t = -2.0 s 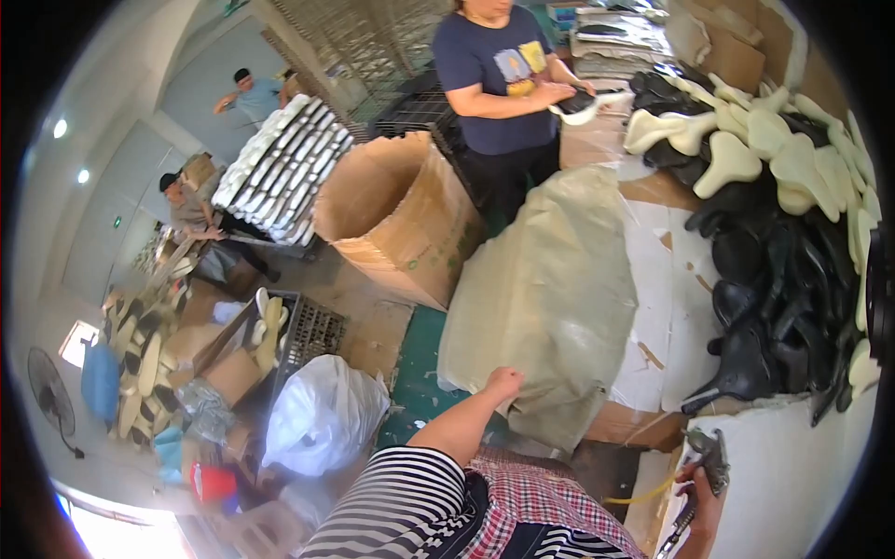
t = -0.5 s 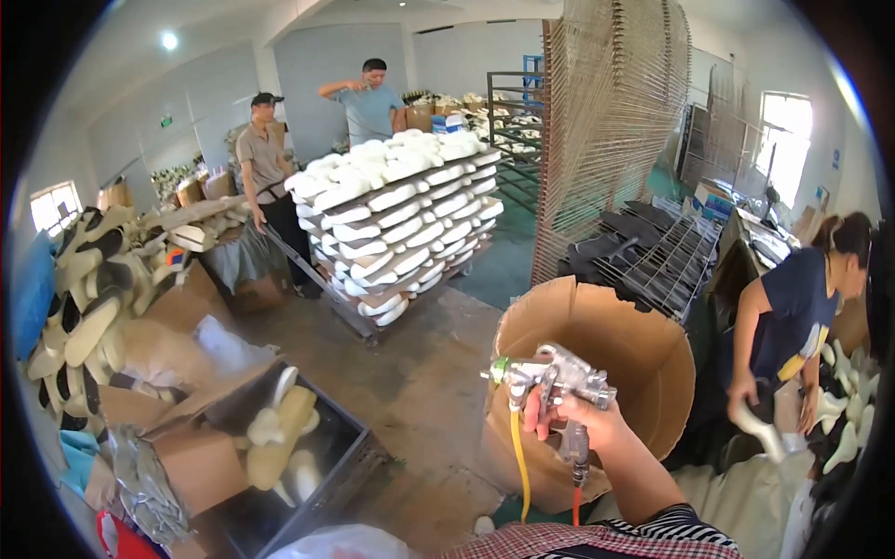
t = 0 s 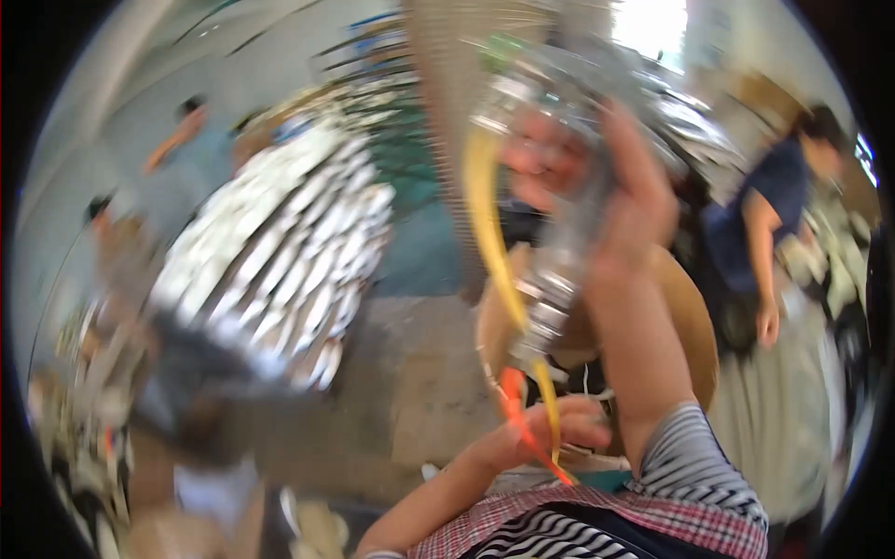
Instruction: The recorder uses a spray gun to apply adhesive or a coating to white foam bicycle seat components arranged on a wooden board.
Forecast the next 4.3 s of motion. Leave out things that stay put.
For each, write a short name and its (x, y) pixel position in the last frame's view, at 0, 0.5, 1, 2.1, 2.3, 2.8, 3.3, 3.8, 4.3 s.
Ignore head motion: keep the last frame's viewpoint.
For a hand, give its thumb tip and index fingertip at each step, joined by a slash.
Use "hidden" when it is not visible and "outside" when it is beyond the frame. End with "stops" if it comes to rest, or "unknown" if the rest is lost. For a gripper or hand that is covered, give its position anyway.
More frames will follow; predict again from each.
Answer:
metal spray gun: (566, 119) outside hidden (200, 179) (206, 176) (222, 178) (268, 186) (279, 226) (292, 287)
yellow and orange hoses: (531, 391) (510, 268) (459, 278) (253, 201) (251, 204) (272, 211) (337, 227) (361, 231) (361, 242)
left hand: (507, 430)/(578, 412) (483, 433)/(480, 437) (606, 102)/(595, 123) (250, 280)/(244, 295) (253, 293)/(248, 306) (276, 313)/(273, 328) (303, 323)/(296, 338) (315, 316)/(310, 327) (347, 330)/(344, 343)

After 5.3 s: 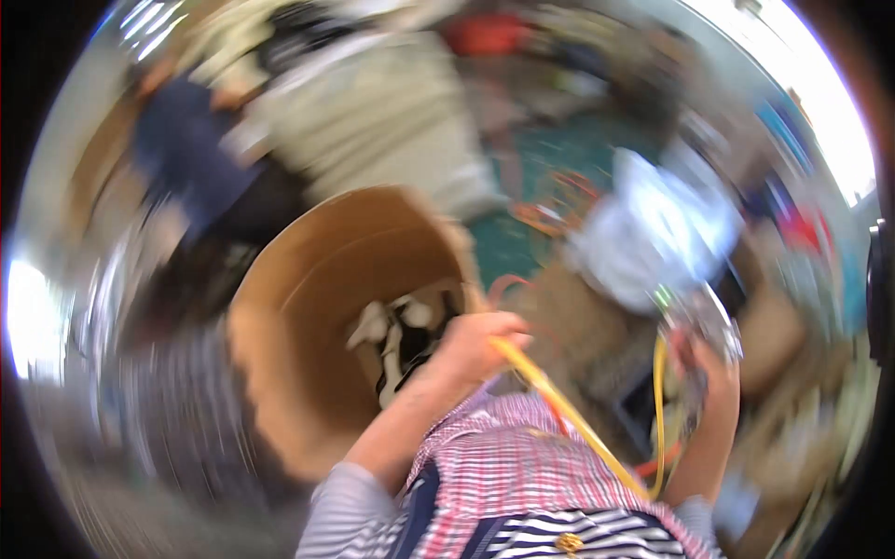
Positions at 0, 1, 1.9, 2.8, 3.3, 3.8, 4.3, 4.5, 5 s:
metal spray gun: (702, 319) outside outside outside outside outside outside hidden hidden
yellow and orange hoses: (594, 440) outside outside outside outside outside outside outside outside
left hand: (523, 345)/(521, 337) outside outside outside outside outside outside outside outside
right hand: (695, 345)/(682, 321) outside outside outside outside outside outside unknown

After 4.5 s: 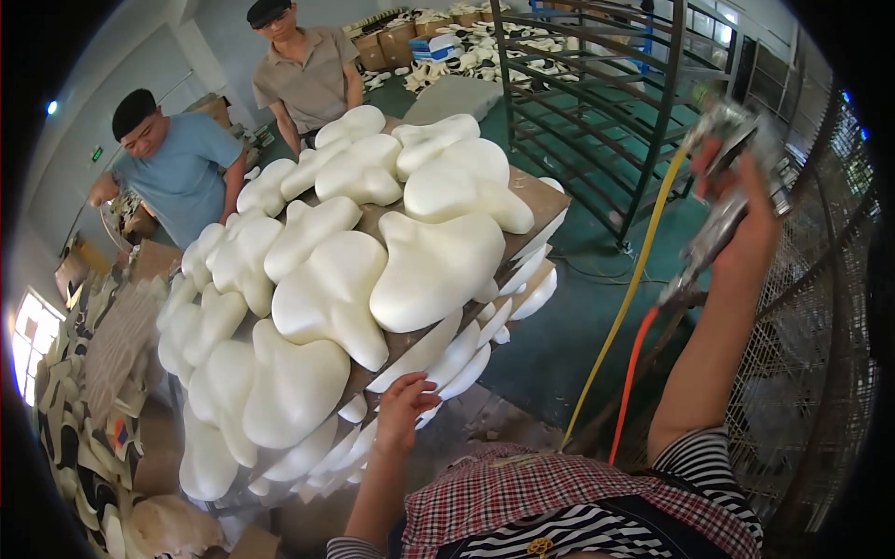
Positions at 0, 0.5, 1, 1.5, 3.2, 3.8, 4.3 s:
metal spray gun: (730, 147) (778, 217) (719, 215) (642, 190) (653, 225) (688, 251) (712, 272)
yellow and orange hoses: (615, 328) (626, 344) (604, 328) (571, 301) (618, 275) (658, 277) (675, 284)
wooden board with white foam seats: (322, 273) (322, 273) (322, 273) (313, 281) (357, 144) outside outside
left hand: (416, 382)/(421, 375) (467, 380)/(470, 373) (378, 401)/(379, 393) (341, 401)/(358, 390) (308, 296)/(322, 296) outside outside
right hand: (748, 155)/(729, 136) (786, 240)/(761, 211) (730, 222)/(708, 203) (649, 197)/(640, 191) (630, 223)/(630, 219) (684, 247)/(682, 247) (706, 268)/(705, 269)

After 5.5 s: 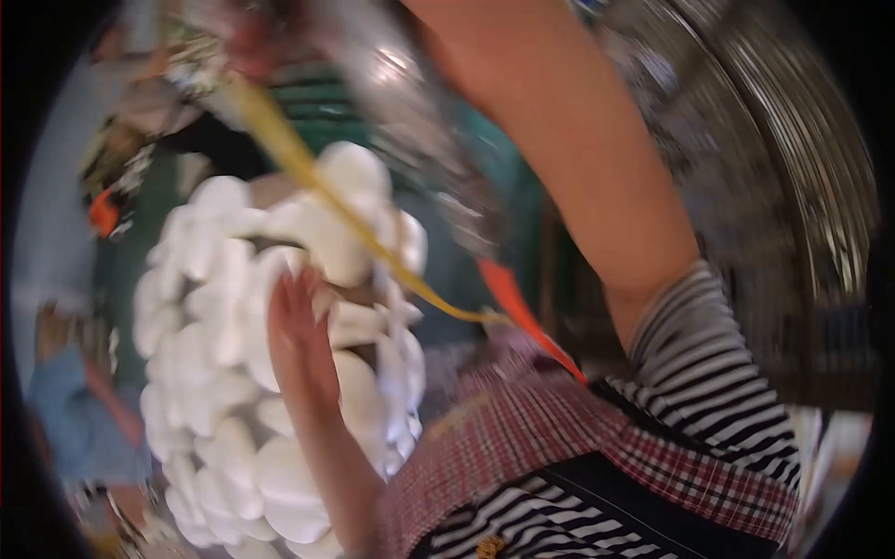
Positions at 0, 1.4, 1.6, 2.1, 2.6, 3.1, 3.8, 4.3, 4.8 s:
metal spray gun: (343, 49) hidden hidden hidden outside (436, 1) (330, 15) (323, 12) (454, 36)
yellow and orange hoses: (413, 279) (358, 160) (643, 139) (609, 22) (530, 128) (480, 157) (414, 173) (433, 199) (535, 250)
left hand: (279, 327)/(281, 270) (402, 196)/(375, 176) unknown

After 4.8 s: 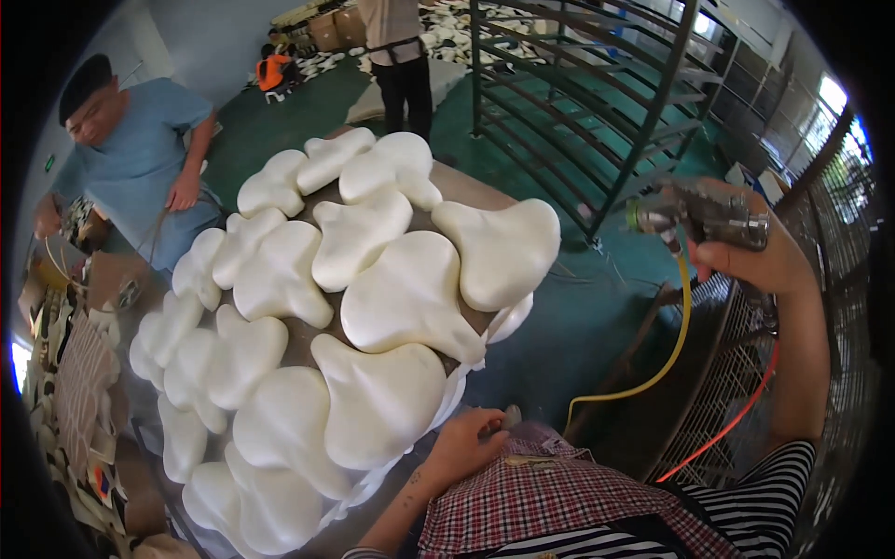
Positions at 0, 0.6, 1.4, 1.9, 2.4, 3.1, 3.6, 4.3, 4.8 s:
metal spray gun: (702, 215) (729, 253) (763, 280) (606, 200) (567, 177) (634, 370) (699, 489) outside outside
yellow and orange hoses: (657, 377) (650, 419) (660, 446) (531, 419) (518, 423) (521, 538) outside outside outside
left hand: (504, 436)/(499, 416) (501, 459)/(497, 440) (492, 467)/(490, 448) (481, 467)/(479, 447) (464, 471)/(461, 455) (466, 500)/(462, 485) (461, 527)/(460, 511) (436, 558)/(434, 546) outside/(401, 553)
right hand: (701, 259)/(677, 199) (719, 297)/(702, 243) (754, 329)/(754, 269) (602, 269)/(594, 244) (567, 244)/(565, 210) (609, 452)/(605, 380) (659, 539)/(695, 472) outside/(700, 523) outside

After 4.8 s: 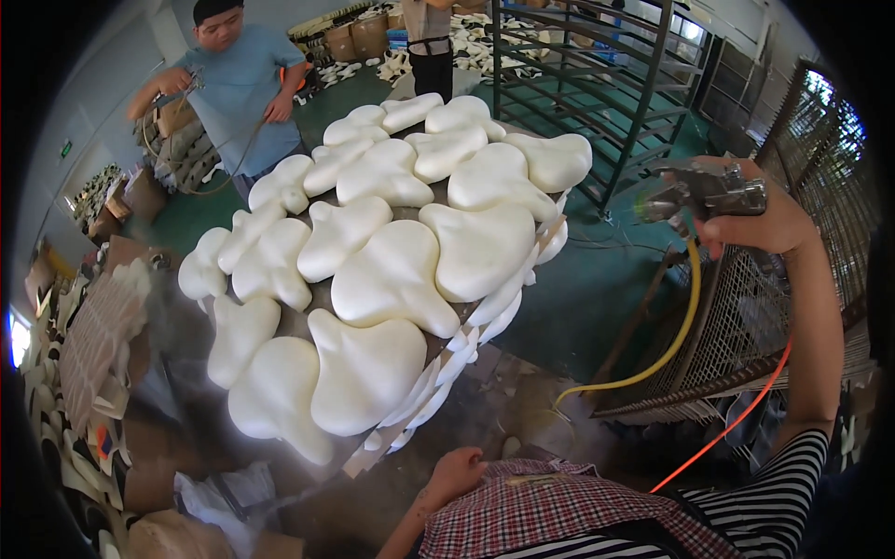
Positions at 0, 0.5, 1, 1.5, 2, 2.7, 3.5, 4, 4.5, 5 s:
metal spray gun: (706, 193) (717, 207) (722, 238) (584, 105) (562, 80) (631, 250) (653, 268) (685, 290) (631, 479) (651, 483)
yellow and orange hoses: (664, 361) (667, 365) (670, 392) (569, 293) (556, 286) (591, 388) (611, 404) (614, 469) outside outside
left hand: (486, 466)/(479, 454) (486, 470)/(481, 463) (495, 465)/(490, 459) (484, 465)/(476, 455) (483, 461)/(476, 455) (489, 475)/(483, 469) (502, 485)/(495, 479) (491, 522)/(485, 516) (486, 535)/(481, 531) (484, 538)/(480, 535)
right hand: (707, 240)/(689, 191) (719, 246)/(695, 186) (726, 281)/(695, 219) (582, 135)/(581, 122) (562, 115)/(569, 118) (644, 299)/(595, 235) (667, 309)/(624, 244) (689, 351)/(664, 275) (635, 519)/(583, 440) (646, 531)/(612, 432)

